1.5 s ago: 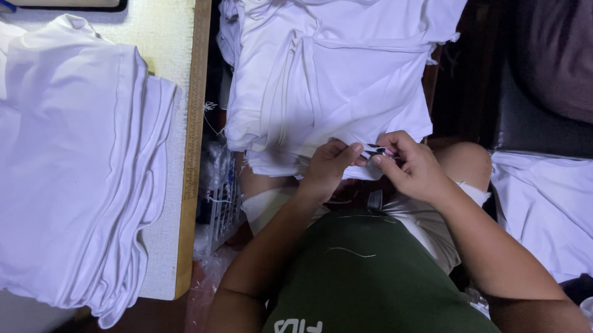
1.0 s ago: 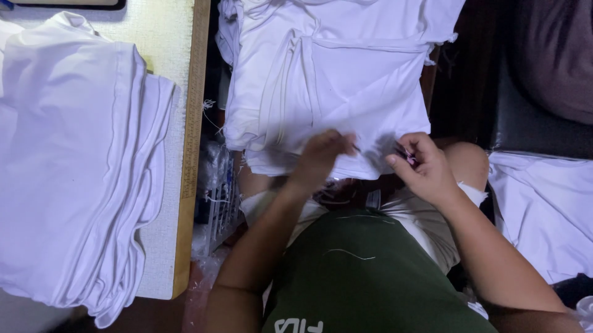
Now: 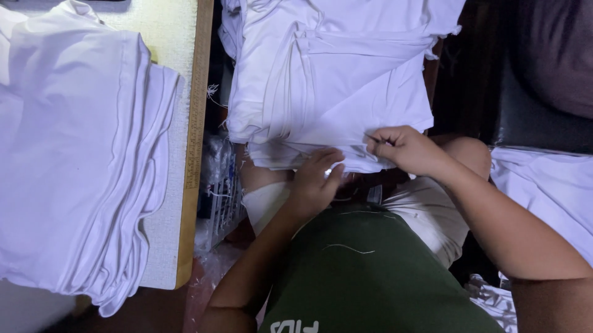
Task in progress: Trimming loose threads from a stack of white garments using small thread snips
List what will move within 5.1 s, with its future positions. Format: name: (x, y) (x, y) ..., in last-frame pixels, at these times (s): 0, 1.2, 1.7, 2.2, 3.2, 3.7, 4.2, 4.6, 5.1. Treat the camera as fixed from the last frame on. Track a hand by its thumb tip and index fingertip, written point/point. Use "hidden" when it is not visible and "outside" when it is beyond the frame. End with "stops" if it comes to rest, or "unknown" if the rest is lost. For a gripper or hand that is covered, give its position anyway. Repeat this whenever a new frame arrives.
small black and pink thread snips: (378, 141) (373, 145) (389, 138) (379, 141) (377, 160) (390, 123) (396, 145) (421, 165) (393, 148)
left hand: (343, 166)/(344, 158) (360, 135)/(356, 153) (362, 135)/(356, 156) (363, 144)/(356, 162) (323, 137)/(334, 143) (384, 168)/(373, 153) (374, 141)/(373, 155) (364, 140)/(367, 153) (372, 142)/(370, 157)
right hand: (370, 149)/(370, 155) (375, 142)/(368, 135) (386, 147)/(389, 133) (377, 148)/(381, 139) (372, 165)/(370, 154) (380, 134)/(378, 142) (383, 147)/(380, 137) (407, 175)/(424, 173) (387, 156)/(391, 139)

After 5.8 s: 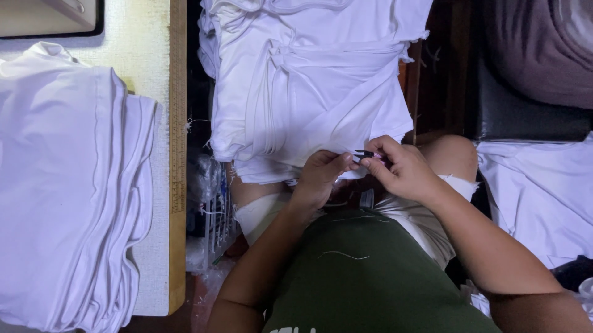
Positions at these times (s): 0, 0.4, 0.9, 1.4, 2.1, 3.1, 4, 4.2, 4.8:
small black and pink thread snips: (370, 155) (377, 156) (373, 156) (371, 158) (377, 161) (375, 162) (396, 158) (382, 163) (348, 172)
left hand: (355, 156)/(353, 171) (351, 157)/(350, 166) (353, 159)/(352, 169) (351, 161)/(353, 174) (361, 161)/(360, 176) (356, 166)/(353, 181) (359, 168)/(354, 182) (359, 172)/(354, 184) (273, 122)/(283, 120)
right hand: (366, 161)/(369, 152) (372, 164)/(376, 154) (367, 162)/(373, 155) (366, 166)/(373, 154) (368, 169)/(369, 145) (371, 170)/(379, 158) (382, 157)/(384, 135) (369, 151)/(368, 151) (349, 180)/(350, 169)

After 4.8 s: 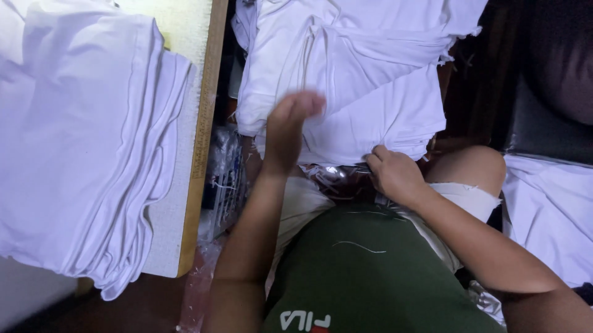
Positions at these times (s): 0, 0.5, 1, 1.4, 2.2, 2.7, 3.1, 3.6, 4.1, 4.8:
small black and pink thread snips: (369, 165) (400, 132) (422, 152) (418, 161) (405, 138) (401, 134) (419, 112) (425, 119) (421, 134) (418, 126)
stack of white shirts with loose threads: (350, 67) (350, 68) (352, 66) (350, 66) (351, 65) (355, 55) (354, 49) (354, 50) (351, 60) (351, 58)
left hand: (308, 100)/(317, 99) (385, 177)/(377, 155) (376, 151)/(370, 164) (386, 151)/(379, 170) (323, 127)/(334, 131) (336, 65)/(292, 22) (341, 68)/(331, 41) (393, 187)/(396, 170) (309, 75)/(292, 66) (394, 181)/(393, 167)
right hand: (369, 172)/(371, 162) (385, 139)/(389, 150) (405, 148)/(398, 141) (403, 160)/(400, 159) (396, 141)/(396, 126) (387, 132)/(395, 129) (405, 105)/(397, 108) (389, 124)/(397, 123) (386, 138)/(395, 136) (380, 119)/(387, 117)

